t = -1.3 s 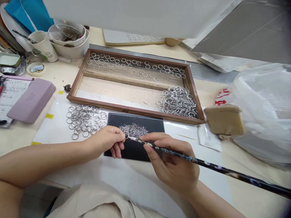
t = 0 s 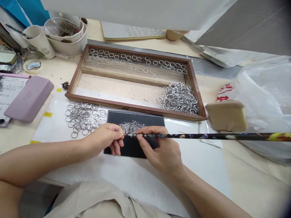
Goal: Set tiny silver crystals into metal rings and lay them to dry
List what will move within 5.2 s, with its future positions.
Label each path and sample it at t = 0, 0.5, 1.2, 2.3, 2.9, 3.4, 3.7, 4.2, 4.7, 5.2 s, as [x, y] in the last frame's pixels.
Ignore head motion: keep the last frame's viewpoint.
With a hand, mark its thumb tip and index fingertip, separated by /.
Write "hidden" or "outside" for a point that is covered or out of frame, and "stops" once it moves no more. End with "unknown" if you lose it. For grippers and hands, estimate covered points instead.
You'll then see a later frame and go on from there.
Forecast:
black patterned wax picker pencil: [207, 136] [210, 148] [210, 150] [211, 154] [208, 133] [207, 134] [207, 134] [207, 138] [189, 177] [171, 176]
right hand: [140, 135]/[142, 133] [151, 139]/[162, 139] [148, 140]/[160, 141] [148, 141]/[160, 143] [143, 134]/[147, 133] [139, 135]/[142, 132] [140, 135]/[143, 132] [141, 136]/[145, 135] [146, 151]/[154, 163] [142, 152]/[150, 167]

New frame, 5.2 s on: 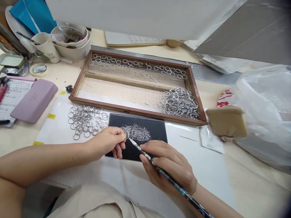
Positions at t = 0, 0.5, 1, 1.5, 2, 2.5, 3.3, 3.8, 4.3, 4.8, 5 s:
black patterned wax picker pencil: [172, 180] [170, 180] [167, 179] [206, 171] [204, 154] [204, 154] [174, 174] [173, 173] [172, 173] stops
right hand: [144, 156]/[152, 170] [142, 155]/[149, 168] [142, 155]/[148, 169] [147, 146]/[155, 153] [139, 139]/[145, 142] [139, 140]/[145, 142] [145, 152]/[151, 157] [144, 151]/[149, 156] stops

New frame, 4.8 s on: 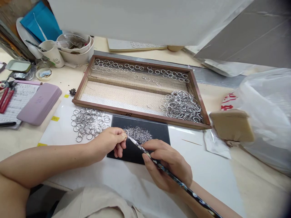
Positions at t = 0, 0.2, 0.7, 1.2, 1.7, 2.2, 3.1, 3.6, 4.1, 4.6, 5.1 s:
black patterned wax picker pencil: [174, 177] [173, 177] [172, 178] [171, 178] [166, 178] [166, 178] [203, 173] [205, 175] [170, 178] [168, 178] [168, 178]
right hand: [145, 154]/[150, 160] [145, 155]/[149, 160] [146, 154]/[150, 161] [145, 154]/[150, 162] [144, 155]/[147, 167] [144, 155]/[147, 166] [141, 145]/[144, 148] [144, 145]/[148, 149] [145, 155]/[149, 163] [144, 154]/[146, 160] [144, 153]/[145, 161]

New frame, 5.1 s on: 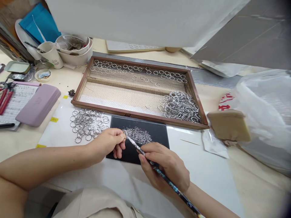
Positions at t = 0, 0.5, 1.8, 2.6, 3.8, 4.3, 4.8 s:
black patterned wax picker pencil: [165, 178] [165, 178] [166, 179] [190, 182] [205, 179] [132, 176] [129, 165]
silver metal ring: [126, 135] [126, 135] [126, 136] [126, 136] [130, 131] [129, 126] [130, 127]
left hand: [125, 135]/[124, 146] [125, 135]/[124, 146] [126, 135]/[123, 146] [126, 136]/[124, 146] [132, 135]/[131, 138] [133, 131]/[132, 136] [131, 132]/[131, 137]
right hand: [142, 154]/[143, 161] [142, 155]/[143, 162] [144, 155]/[145, 160] [155, 153]/[160, 158] [173, 137]/[168, 136] [144, 138]/[132, 133] [140, 134]/[129, 132]

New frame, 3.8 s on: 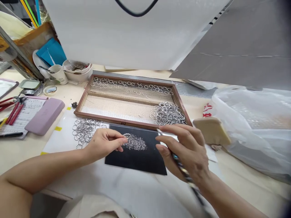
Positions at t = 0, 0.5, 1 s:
black patterned wax picker pencil: [184, 173] [128, 175] [126, 167]
right hand: [159, 140]/[155, 139] [138, 142]/[126, 138] [134, 139]/[125, 138]

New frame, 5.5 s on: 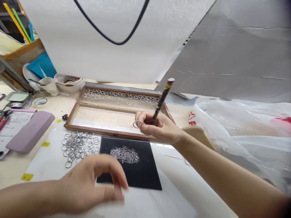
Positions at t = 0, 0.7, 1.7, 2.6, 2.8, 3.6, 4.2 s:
black patterned wax picker pencil: [160, 105] [132, 118] [145, 160] [130, 129] [134, 98] [126, 92] [127, 92]
silver metal ring: [137, 125] [110, 137] [112, 139] [122, 118] [130, 101] [127, 97] hidden
left hand: [121, 195]/[117, 185] [113, 144]/[109, 144] [111, 143]/[109, 147] [114, 144]/[113, 146] [113, 147]/[114, 150] [115, 148]/[116, 153] [116, 150]/[116, 154]
right hand: [141, 127]/[141, 127] [111, 142]/[113, 141] [122, 143]/[119, 144] [126, 121]/[123, 123] [132, 102]/[131, 104] [128, 97]/[127, 98] [132, 95]/[130, 95]

